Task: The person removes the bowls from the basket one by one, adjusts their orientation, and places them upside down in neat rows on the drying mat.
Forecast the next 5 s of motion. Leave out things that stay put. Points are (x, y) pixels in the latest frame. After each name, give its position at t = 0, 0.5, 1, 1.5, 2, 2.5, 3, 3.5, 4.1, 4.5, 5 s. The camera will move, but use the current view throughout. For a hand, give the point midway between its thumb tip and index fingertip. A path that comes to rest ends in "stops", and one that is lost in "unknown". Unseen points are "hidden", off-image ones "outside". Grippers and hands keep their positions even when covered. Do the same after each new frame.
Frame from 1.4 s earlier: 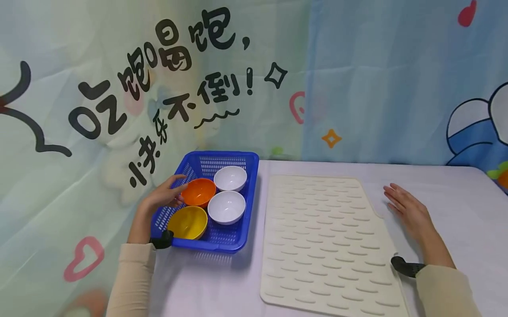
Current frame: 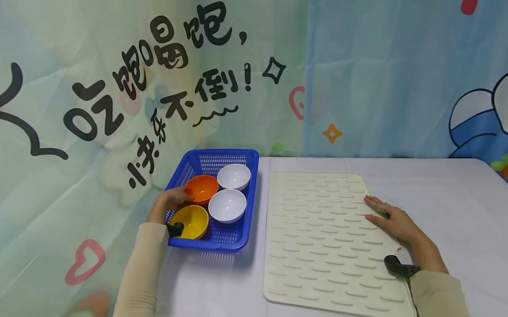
orange bowl: (202, 189) (202, 189) (197, 180) (231, 169) (277, 196) (295, 209) (302, 207) (316, 183) (315, 192) (315, 205) (313, 215)
left hand: (214, 192) (214, 190) (209, 180) (238, 170) (274, 190) (288, 201) (294, 191) (294, 189) (305, 198) (312, 204) (318, 211)
right hand: (374, 203) (374, 202) (375, 200) (356, 157) (312, 205) (327, 218) (330, 216) (347, 182) (345, 170) (340, 176) (334, 184)

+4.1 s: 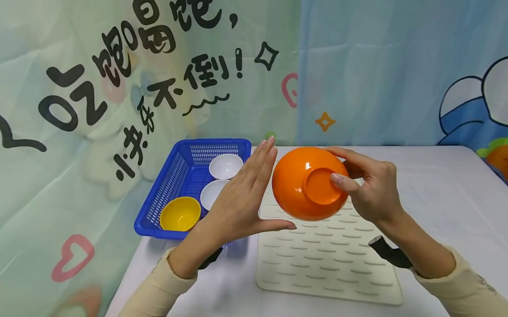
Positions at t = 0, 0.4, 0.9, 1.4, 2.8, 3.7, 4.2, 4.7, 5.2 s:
orange bowl: (310, 183) (309, 197) (307, 207) (305, 209) (303, 208) (317, 154) (299, 173) (294, 181) (294, 181)
left hand: (299, 190) (306, 196) (312, 202) (310, 205) (309, 205) (326, 154) (308, 172) (304, 177) (303, 178)
right hand: (340, 160) (334, 166) (328, 175) (325, 179) (330, 206) (335, 152) (316, 170) (310, 177) (310, 177)

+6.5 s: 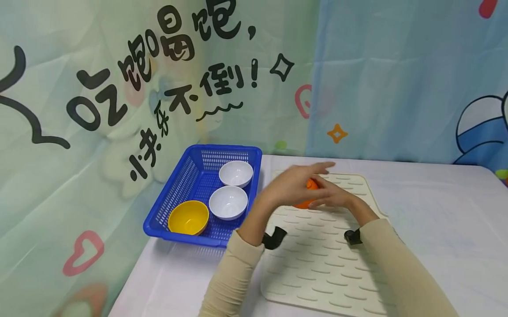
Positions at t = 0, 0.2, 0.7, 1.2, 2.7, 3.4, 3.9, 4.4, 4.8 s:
white bowl: (236, 174) (236, 174) (236, 174) (237, 174) (254, 154) (301, 196) (312, 206) (322, 202) (335, 187)
left hand: (339, 176) (289, 136) (240, 155) (247, 172) (259, 152) (298, 182) (305, 189) (308, 181) (299, 176)

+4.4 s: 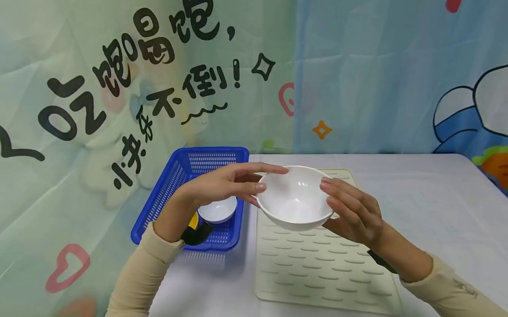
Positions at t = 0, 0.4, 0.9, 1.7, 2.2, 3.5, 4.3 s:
white bowl: (296, 197) (308, 182) (297, 177) (290, 206) (294, 208) (341, 182) (336, 194)
left hand: (291, 178) (281, 173) (296, 192) (298, 209) (303, 210) (351, 182) (345, 193)
right hand: (330, 205) (340, 178) (332, 177) (319, 192) (323, 192) (357, 178) (352, 190)

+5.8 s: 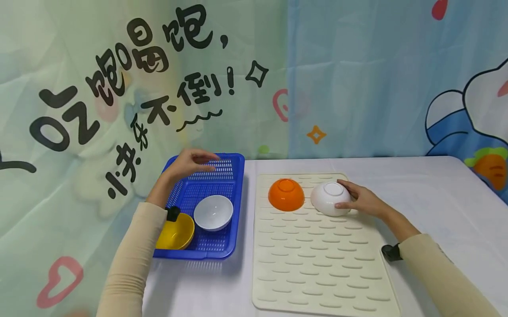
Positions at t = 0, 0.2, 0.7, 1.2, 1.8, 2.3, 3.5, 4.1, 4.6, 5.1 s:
white bowl: (214, 212) (214, 212) (213, 213) (212, 213) (209, 209) (210, 193) (281, 212) (298, 220) (299, 215) (306, 188)
left hand: (237, 163) (231, 178) (229, 202) (229, 204) (224, 200) (224, 186) (282, 197) (295, 205) (295, 196) (291, 188)
right hand: (349, 190) (348, 191) (348, 191) (348, 191) (348, 191) (348, 190) (315, 228) (334, 235) (335, 227) (339, 187)

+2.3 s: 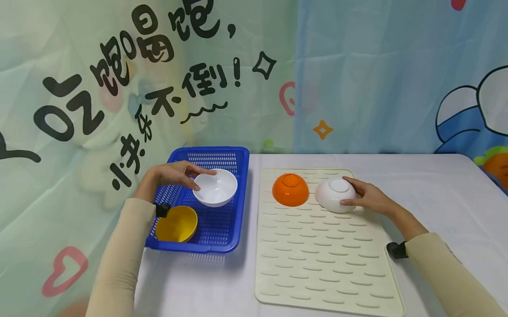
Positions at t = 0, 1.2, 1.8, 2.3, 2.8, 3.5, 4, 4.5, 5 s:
white bowl: (215, 188) (292, 209) (310, 218) (311, 213) (320, 185) (308, 204) (310, 225) (310, 224) (305, 232)
left hand: (228, 181) (290, 193) (303, 201) (304, 193) (300, 185) (310, 199) (316, 216) (318, 219) (314, 226)
right hand: (354, 186) (326, 226) (346, 234) (348, 226) (352, 185) (335, 185) (331, 200) (333, 194) (328, 226)

